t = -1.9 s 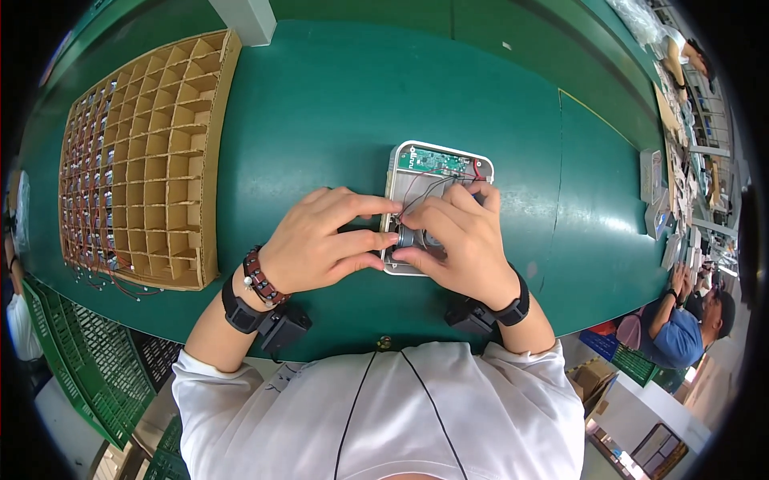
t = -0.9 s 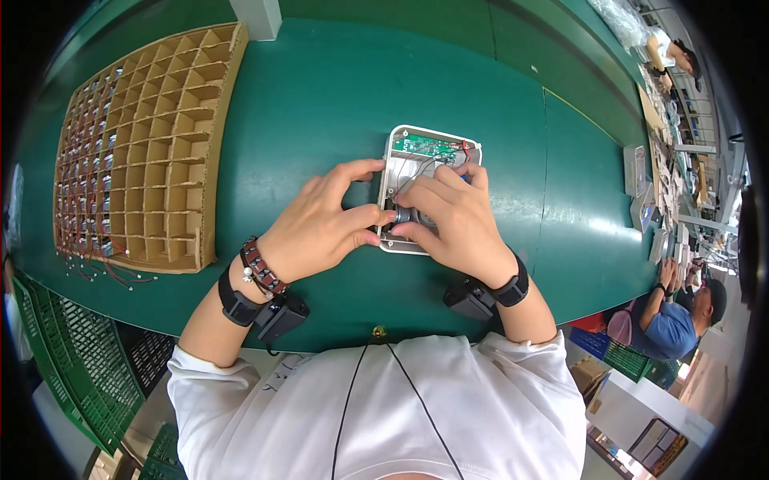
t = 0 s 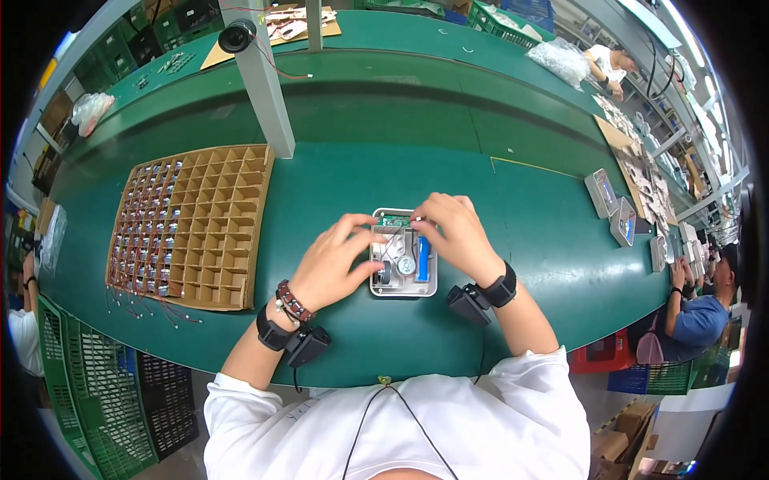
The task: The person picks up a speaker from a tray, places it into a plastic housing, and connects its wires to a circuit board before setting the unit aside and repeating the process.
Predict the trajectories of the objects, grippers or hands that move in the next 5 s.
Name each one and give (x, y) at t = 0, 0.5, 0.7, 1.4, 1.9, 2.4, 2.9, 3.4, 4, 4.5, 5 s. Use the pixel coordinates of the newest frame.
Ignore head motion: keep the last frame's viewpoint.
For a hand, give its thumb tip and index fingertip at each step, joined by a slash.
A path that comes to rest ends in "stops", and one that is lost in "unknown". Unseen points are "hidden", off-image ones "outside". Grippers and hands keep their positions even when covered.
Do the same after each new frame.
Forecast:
white plastic housing with circuit board: (404, 252) (405, 254) (404, 253) (404, 257) (406, 261) (408, 261) (408, 260) (408, 262) (409, 273) (410, 272) (403, 258)
round black speaker with wires: (383, 271) (383, 276) (384, 275) (384, 274) (386, 278) (387, 278) (387, 278) (388, 280) (387, 290) (389, 290) (384, 281)
left hand: (379, 265)/(380, 246) (401, 236)/(394, 233) (398, 236)/(393, 235) (378, 210)/(377, 204) (380, 216)/(381, 214) (384, 217)/(380, 217) (383, 216)/(380, 216) (382, 220)/(380, 220) (384, 227)/(379, 229) (384, 226)/(378, 228) (356, 216)/(357, 226)
right hand: (417, 226)/(418, 218) (421, 230)/(419, 226) (420, 229)/(416, 226) (409, 220)/(411, 218) (421, 233)/(419, 229) (418, 235)/(420, 228) (419, 234)/(421, 229) (420, 238)/(421, 234) (426, 256)/(424, 251) (426, 257)/(418, 242) (374, 310)/(378, 275)

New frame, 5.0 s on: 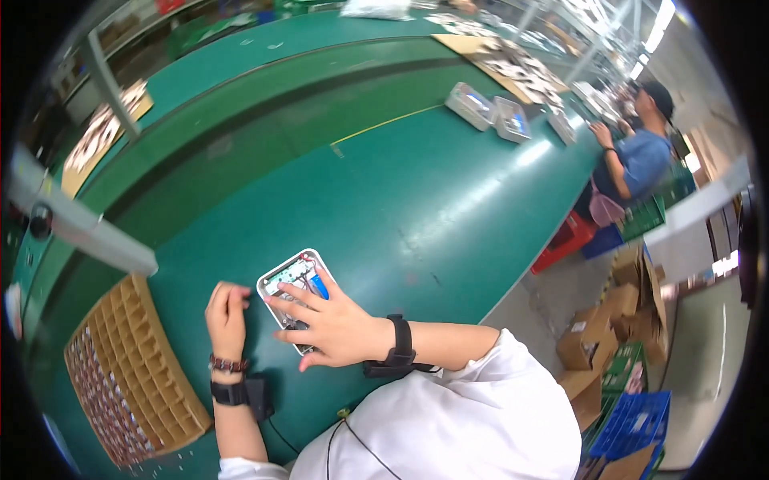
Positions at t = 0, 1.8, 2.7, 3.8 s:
white plastic housing with circuit board: (300, 298) (548, 166) stops
left hand: (237, 287)/(245, 294) (263, 271)/(263, 273) (252, 256)/(250, 264) (265, 259)/(262, 266)
right hand: (304, 363)/(285, 331) (200, 300)/(182, 306) (123, 379)/(120, 375) (109, 367)/(109, 364)

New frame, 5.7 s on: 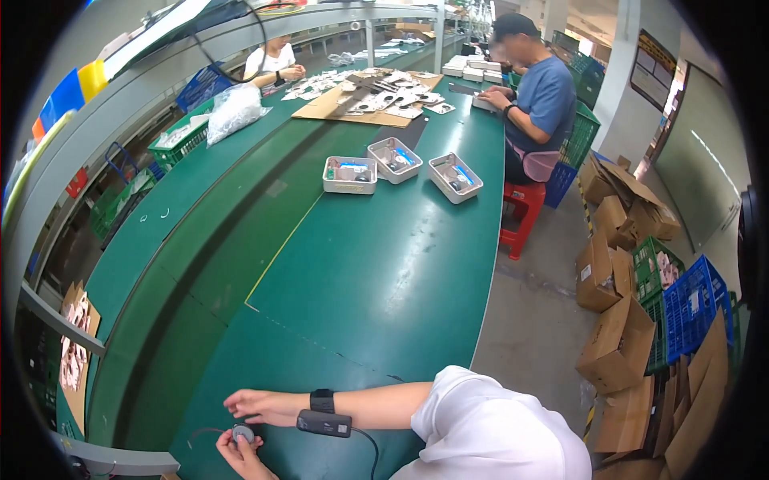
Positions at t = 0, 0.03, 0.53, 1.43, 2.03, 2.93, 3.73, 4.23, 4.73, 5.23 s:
round black speaker with wires: (243, 434) (242, 435) (259, 433) (260, 437) (250, 437) (243, 448) (255, 426) (249, 412) (253, 414) (263, 422)
white plastic housing with circuit board: (394, 160) (394, 160) (394, 160) (394, 160) (394, 160) (402, 158) (414, 150) (408, 143) (405, 150) (391, 160)
left hand: (239, 435)/(231, 427) (239, 436)/(231, 428) (252, 442)/(243, 434) (263, 441)/(246, 428) (234, 435)/(239, 426) (226, 446)/(229, 439) (253, 424)/(249, 419) (252, 410)/(247, 408) (261, 407)/(250, 406) (267, 415)/(260, 411)
right hand: (236, 398)/(226, 399) (239, 406)/(226, 406) (253, 441)/(235, 435) (250, 439)/(226, 420) (319, 254)/(315, 247) (369, 175)/(372, 166) (372, 162)/(380, 158) (373, 157)/(379, 153) (378, 171)/(380, 167) (352, 234)/(349, 235)

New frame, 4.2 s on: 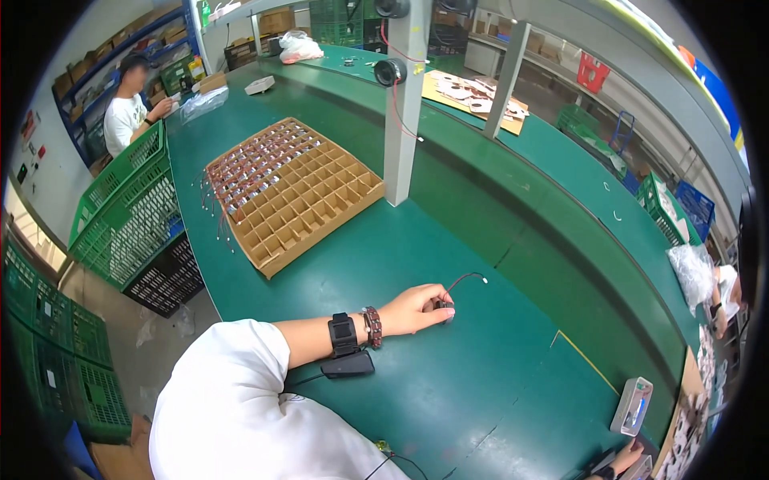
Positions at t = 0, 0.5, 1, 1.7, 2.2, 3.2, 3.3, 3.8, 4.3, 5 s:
round black speaker with wires: (442, 306) (440, 310) (428, 317) (418, 301) (416, 302) (424, 309) stops
left hand: (444, 312)/(445, 303) (447, 323)/(447, 308) (435, 324)/(439, 316) (419, 291)/(425, 291) (417, 296)/(427, 290) (430, 314)/(438, 298) (428, 315)/(437, 299) stops
right hand: (634, 433)/(636, 439) (622, 441)/(625, 443) (584, 429)/(584, 425) (406, 308)/(431, 291) (403, 311)/(427, 290) (419, 317)/(435, 299) (418, 316)/(434, 298) (418, 320)/(435, 302) (419, 318)/(437, 300) (417, 324)/(437, 304)

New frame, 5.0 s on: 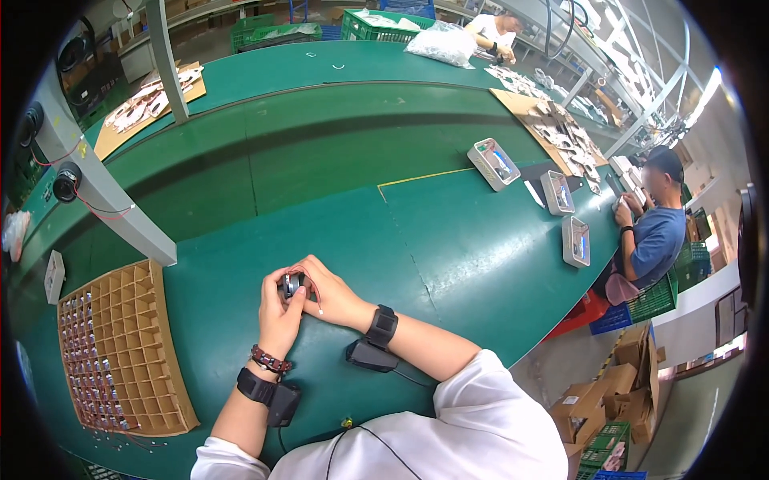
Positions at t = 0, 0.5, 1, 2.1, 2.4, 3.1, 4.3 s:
round black speaker with wires: (292, 284) (295, 284) (296, 282) (285, 278) (278, 279) (263, 269) (278, 275)
left hand: (300, 290)/(289, 271) (300, 287)/(290, 268) (303, 285)/(288, 266) (296, 283)/(284, 264) (288, 279)/(277, 260) (275, 265)/(266, 253) (289, 276)/(279, 258)
right hand: (299, 299)/(292, 272) (301, 299)/(293, 270) (302, 291)/(302, 268) (301, 296)/(306, 294) (298, 305)/(295, 299) (444, 177)/(443, 176) (400, 225)/(401, 224)

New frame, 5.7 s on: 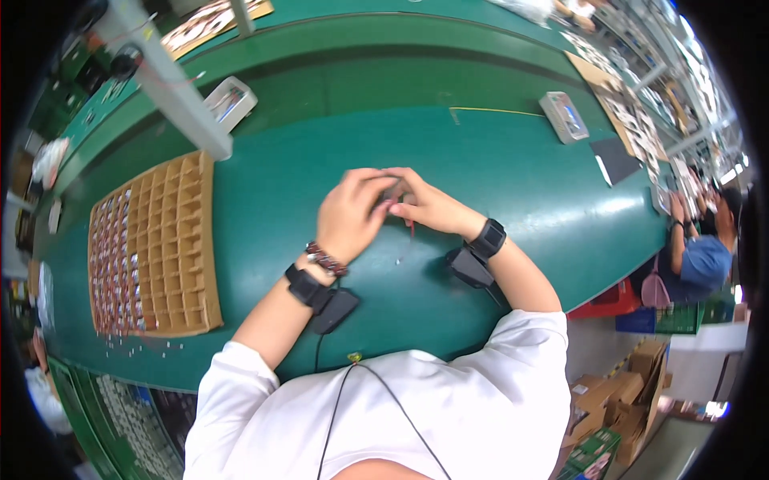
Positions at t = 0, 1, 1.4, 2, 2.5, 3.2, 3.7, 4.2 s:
round black speaker with wires: (394, 192) (413, 170) (403, 174) (421, 152) (415, 250) (381, 293) (392, 290) (387, 311)
white plastic housing with circuit board: (228, 104) (228, 104) (283, 88) (375, 217) (391, 299) (396, 287) stops
left hand: (384, 202)/(385, 179) (366, 195)/(365, 193) (285, 111)/(288, 92) (370, 256)/(378, 244) (372, 308)/(370, 263) (385, 314)/(367, 282) (379, 332)/(361, 281) (376, 338)/(360, 283)
right hand: (390, 208)/(388, 182) (420, 155)/(399, 159) (406, 162)/(391, 157) (410, 158)/(417, 143) (420, 235)/(396, 227) (394, 308)/(381, 275) (396, 317)/(392, 273) (401, 327)/(393, 304)

